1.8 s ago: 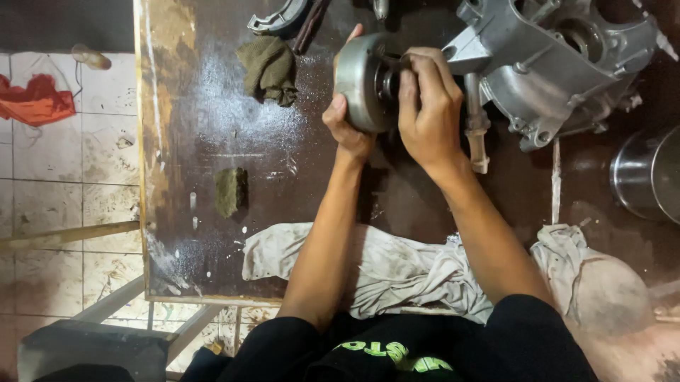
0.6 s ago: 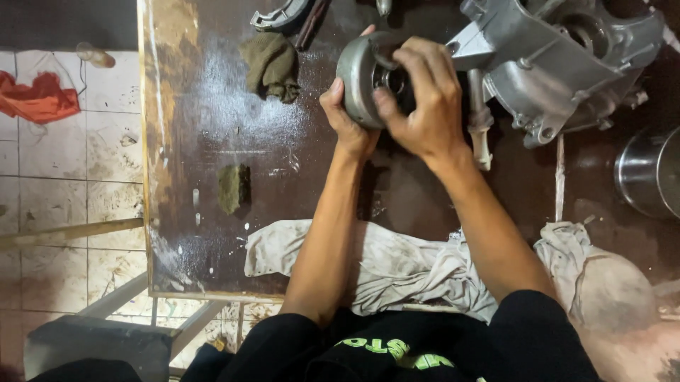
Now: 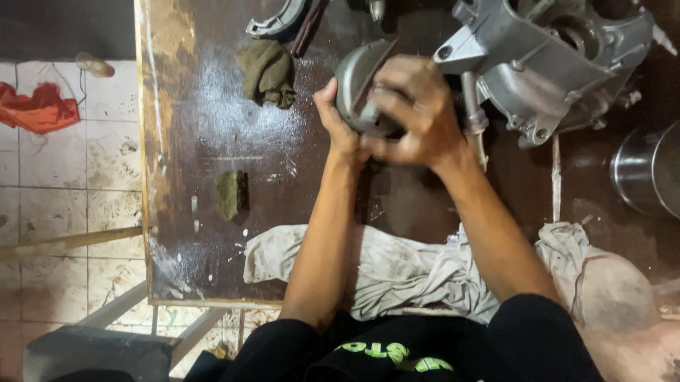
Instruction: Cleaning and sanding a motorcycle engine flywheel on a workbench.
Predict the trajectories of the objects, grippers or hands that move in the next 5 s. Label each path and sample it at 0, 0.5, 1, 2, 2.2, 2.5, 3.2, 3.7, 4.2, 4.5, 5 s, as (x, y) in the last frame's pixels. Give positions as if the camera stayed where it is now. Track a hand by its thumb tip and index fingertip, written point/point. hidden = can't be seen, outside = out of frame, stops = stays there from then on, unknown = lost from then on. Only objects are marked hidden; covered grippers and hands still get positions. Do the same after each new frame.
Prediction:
round metal flywheel: (374, 87) (377, 88) (377, 86) (381, 88) (382, 85) (385, 87) (375, 88) (382, 92) (385, 91) (387, 91) (382, 93)
folded reddish-brown sandpaper: (374, 83) (382, 77) (381, 64) (383, 87) (390, 72) (389, 82) (382, 70) (391, 76) (394, 74) (402, 76) (391, 74)
left hand: (324, 82)/(370, 69) (331, 73)/(381, 69) (331, 72)/(379, 62) (330, 76)/(384, 65) (331, 72)/(387, 66) (337, 78)/(388, 69) (326, 79)/(375, 63) (334, 80)/(387, 68) (338, 83)/(388, 67) (339, 81)/(391, 69) (333, 84)/(386, 67)
right hand: (358, 140)/(377, 99) (371, 104)/(389, 71) (386, 94)/(388, 64) (368, 133)/(382, 99) (381, 113)/(388, 80) (363, 119)/(390, 86) (379, 92)/(381, 73) (388, 110)/(390, 89) (397, 103)/(396, 79) (400, 84)/(405, 73) (388, 103)/(387, 91)

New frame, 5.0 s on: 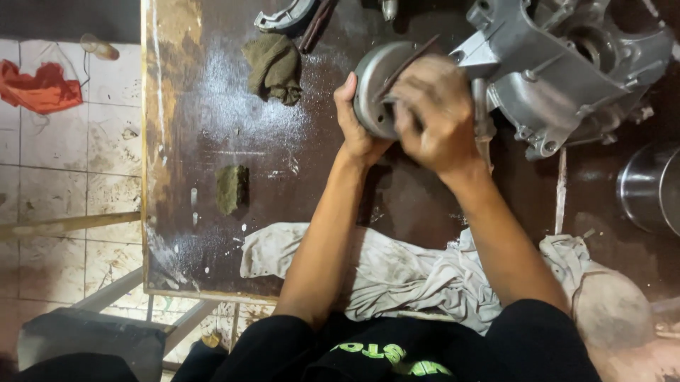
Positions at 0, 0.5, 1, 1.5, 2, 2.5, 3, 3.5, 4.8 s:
folded reddish-brown sandpaper: (405, 70) (398, 78) (401, 68) (403, 65) (411, 66) (399, 76) (406, 73) (432, 55) (397, 75)
left hand: (343, 77)/(398, 62) (344, 79)/(398, 65) (342, 81)/(393, 69) (342, 80)/(393, 65) (346, 82)/(395, 66) (344, 85)/(399, 74) (341, 81)/(395, 63) (345, 79)/(403, 69) (338, 89)/(390, 79)
right hand: (400, 100)/(400, 87) (393, 109)/(396, 102) (389, 110)/(387, 98) (390, 104)/(388, 93) (401, 96)/(401, 81) (384, 120)/(380, 110) (395, 94)/(409, 70) (435, 70)/(437, 62) (389, 118)/(386, 107)

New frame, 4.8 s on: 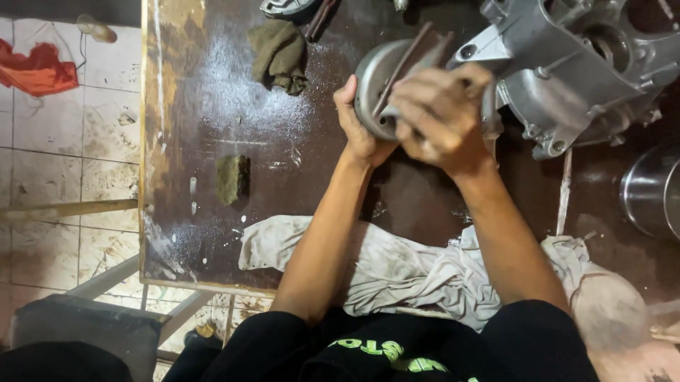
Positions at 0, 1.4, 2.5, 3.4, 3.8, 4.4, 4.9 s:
folded reddish-brown sandpaper: (407, 68) (417, 52) (412, 59) (418, 68) (425, 69) (420, 66) (431, 57)
left hand: (345, 81)/(398, 71) (355, 78)/(396, 60) (347, 74)/(399, 55) (353, 77)/(406, 63) (356, 77)/(410, 68) (356, 71)/(405, 69) (357, 74)/(409, 63)
right hand: (397, 113)/(394, 101) (397, 101)/(407, 100) (414, 89)/(408, 68) (412, 105)/(412, 91) (417, 101)/(420, 87) (405, 106)/(410, 88) (430, 79)/(433, 68)

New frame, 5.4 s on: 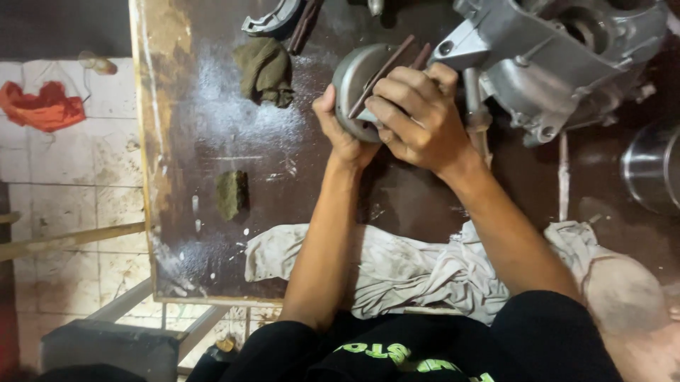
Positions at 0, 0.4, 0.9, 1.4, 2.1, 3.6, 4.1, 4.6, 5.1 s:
round metal flywheel: (372, 92) (376, 92) (378, 90) (379, 89) (388, 96) (381, 92) (378, 88) (373, 87) (368, 82)
folded reddish-brown sandpaper: (385, 76) (374, 78) (474, 59) (453, 61) (455, 58) (394, 68) (394, 80) (376, 72) (473, 53)
left hand: (322, 90)/(374, 69) (327, 86)/(381, 71) (322, 84)/(386, 61) (324, 85)/(376, 62) (338, 91)/(384, 71) (332, 90)/(377, 68) (327, 88)/(373, 69) (325, 91)/(375, 71) (315, 84)/(375, 58)
right hand: (377, 122)/(372, 102) (379, 105)/(374, 102) (468, 40)/(465, 22) (411, 70)/(452, 39) (415, 66)/(444, 41) (389, 94)/(402, 91) (411, 89)/(408, 84) (384, 102)/(383, 88) (460, 51)/(457, 46)

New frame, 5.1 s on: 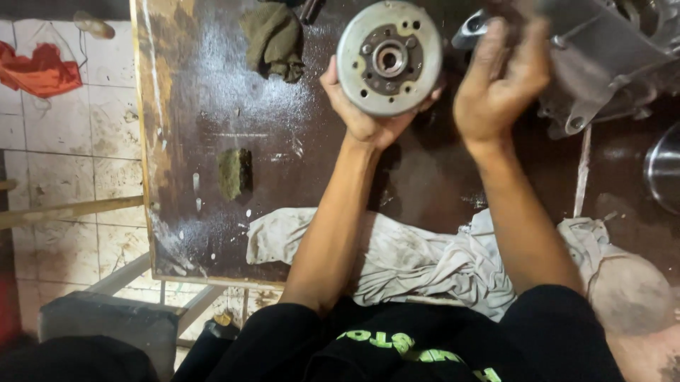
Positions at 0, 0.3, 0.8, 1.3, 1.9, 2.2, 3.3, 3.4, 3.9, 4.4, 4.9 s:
round metal flywheel: (389, 58) (384, 63) (382, 63) (387, 66) (395, 77) (370, 60) (376, 57) (375, 65) (371, 58) stops
folded reddish-brown sandpaper: (512, 30) (481, 32) (416, 44) (418, 55) (426, 62) (394, 68) (403, 69) (390, 85) (387, 77) (391, 81) (384, 88)
left hand: (331, 58)/(399, 32) (326, 57)/(405, 43) (321, 61)/(380, 33) (330, 58)/(396, 39) (343, 56)/(411, 48) (320, 84)/(359, 47) (324, 80)/(362, 62) (321, 89)/(354, 46) (319, 78)/(356, 31) (332, 90)/(350, 51) (316, 84)/(346, 40)
right hand: (497, 27)/(493, 22) (488, 37)/(493, 9) (417, 81)/(415, 54) (420, 97)/(417, 73) (429, 95)/(428, 76) (399, 101)/(398, 82) (404, 103)/(399, 90) (402, 105)/(396, 91) (401, 98)/(397, 85) (409, 102)/(405, 90) (401, 107)/(401, 95)

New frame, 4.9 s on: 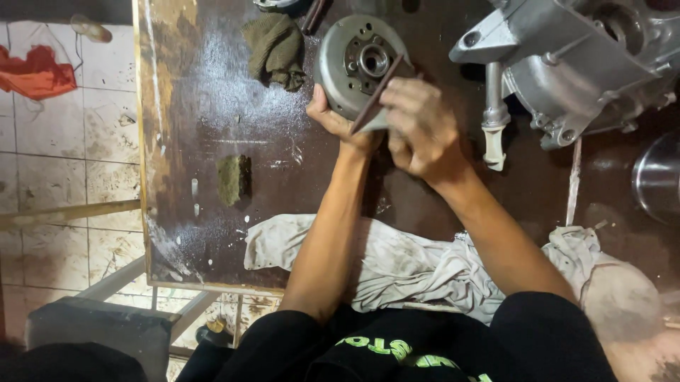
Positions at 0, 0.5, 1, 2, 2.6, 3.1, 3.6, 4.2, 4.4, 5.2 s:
folded reddish-brown sandpaper: (379, 95) (387, 88) (381, 96) (374, 96) (379, 95) (369, 101) (378, 86) (396, 78) (474, 51) (413, 92)
left hand: (311, 90)/(342, 47) (313, 87)/(349, 48) (314, 84)/(347, 52) (312, 82)/(345, 45) (309, 84)/(345, 45) (310, 88)/(346, 47) (311, 95)/(336, 49) (319, 103)/(345, 50) (309, 94)/(334, 45) (319, 88)/(364, 41)
right hand: (396, 115)/(396, 103) (403, 110)/(401, 100) (399, 110)/(398, 103) (387, 116)/(391, 103) (401, 105)/(397, 95) (389, 117)/(391, 107) (390, 108)/(390, 102) (413, 102)/(411, 91) (484, 62)/(477, 48) (409, 103)/(406, 93)

